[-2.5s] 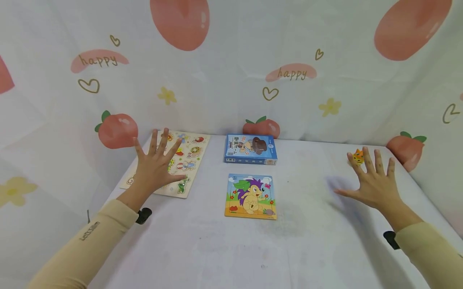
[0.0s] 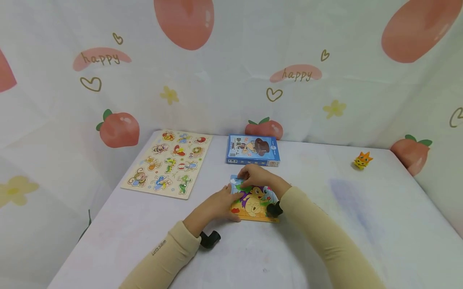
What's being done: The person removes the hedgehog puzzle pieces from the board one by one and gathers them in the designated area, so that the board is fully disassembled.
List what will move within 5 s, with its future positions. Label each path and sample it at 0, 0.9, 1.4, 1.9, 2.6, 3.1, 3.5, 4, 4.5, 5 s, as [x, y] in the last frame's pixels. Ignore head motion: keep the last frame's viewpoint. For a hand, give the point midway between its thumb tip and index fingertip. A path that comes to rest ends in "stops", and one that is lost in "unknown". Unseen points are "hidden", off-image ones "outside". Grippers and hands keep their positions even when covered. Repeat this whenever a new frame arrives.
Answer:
jigsaw piece with sky and green treetop: [239, 184] [238, 183] [239, 184] [239, 184] [239, 182] [246, 179] [261, 178] [277, 177] [288, 180] [291, 184]
right hand: [236, 184] [236, 181] [240, 182] [240, 180] [237, 181] [246, 177] [260, 175] [277, 174] [289, 177] [292, 180]

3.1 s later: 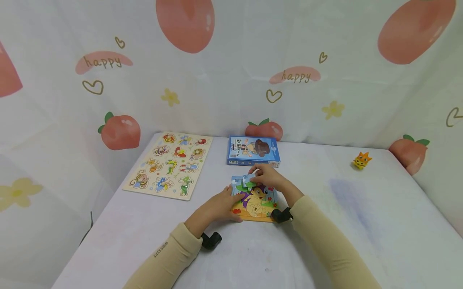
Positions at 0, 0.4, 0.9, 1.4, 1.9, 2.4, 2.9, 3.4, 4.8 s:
jigsaw piece with sky and green treetop: [247, 180] [262, 178] [278, 177] [289, 180] [292, 184] stops
right hand: [247, 178] [260, 176] [277, 174] [290, 177] [293, 181] [292, 183] [290, 186] [289, 181] [247, 185]

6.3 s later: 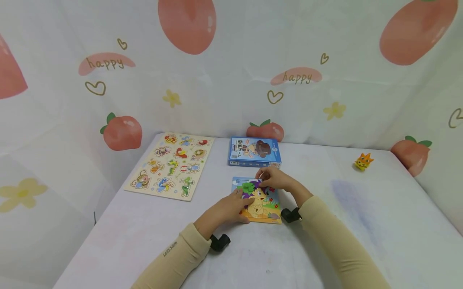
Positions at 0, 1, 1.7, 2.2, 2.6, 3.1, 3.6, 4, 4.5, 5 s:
jigsaw piece with green leaves and purple spines: [252, 185] [276, 179] [307, 178] [314, 186] stops
right hand: [256, 184] [280, 176] [311, 176] [317, 182] [319, 185] stops

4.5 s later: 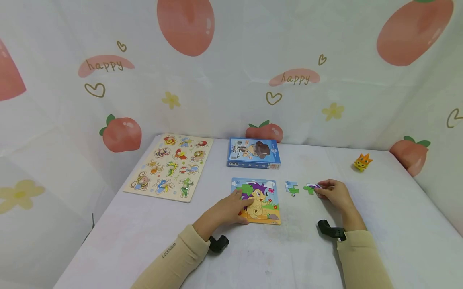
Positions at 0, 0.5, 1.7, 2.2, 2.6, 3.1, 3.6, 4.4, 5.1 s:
jigsaw piece with cloud and pink butterfly: [268, 189] [268, 189] [268, 189] [268, 189] [268, 189] [268, 188] [269, 187] [269, 185] [290, 182]
right hand: [316, 189] [316, 188] [283, 179] [265, 184] [260, 186] [260, 185] [267, 185] [268, 183] [291, 178]

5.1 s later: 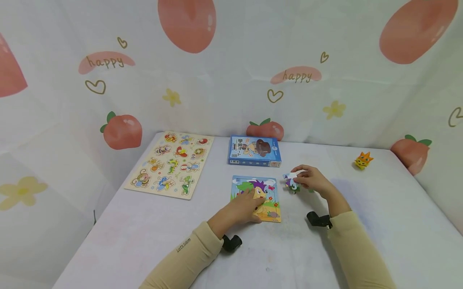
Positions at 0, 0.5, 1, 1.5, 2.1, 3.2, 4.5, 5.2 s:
jigsaw piece with cloud and pink butterfly: [291, 180] [311, 179] [330, 181] [339, 186] [338, 188] stops
right hand: [292, 177] [312, 176] [332, 177] [342, 182] [341, 186] [340, 188] [333, 173] [279, 175]

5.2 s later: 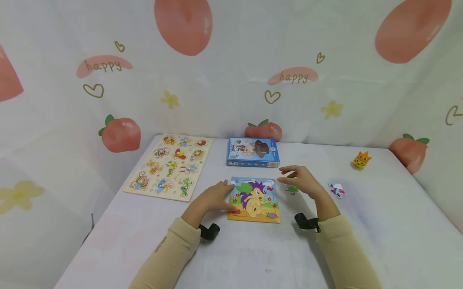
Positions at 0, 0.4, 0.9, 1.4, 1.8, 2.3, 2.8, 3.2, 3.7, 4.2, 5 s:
jigsaw piece with red flower and purple spines: [239, 199] [239, 199] [239, 199] [240, 198] [241, 197] [254, 193] [273, 195] [288, 199] [295, 205] stops
right hand: [278, 176] [251, 183] [241, 195] [241, 195] [242, 193] [255, 187] [275, 189] [290, 193] [298, 200] [299, 204] [298, 208]

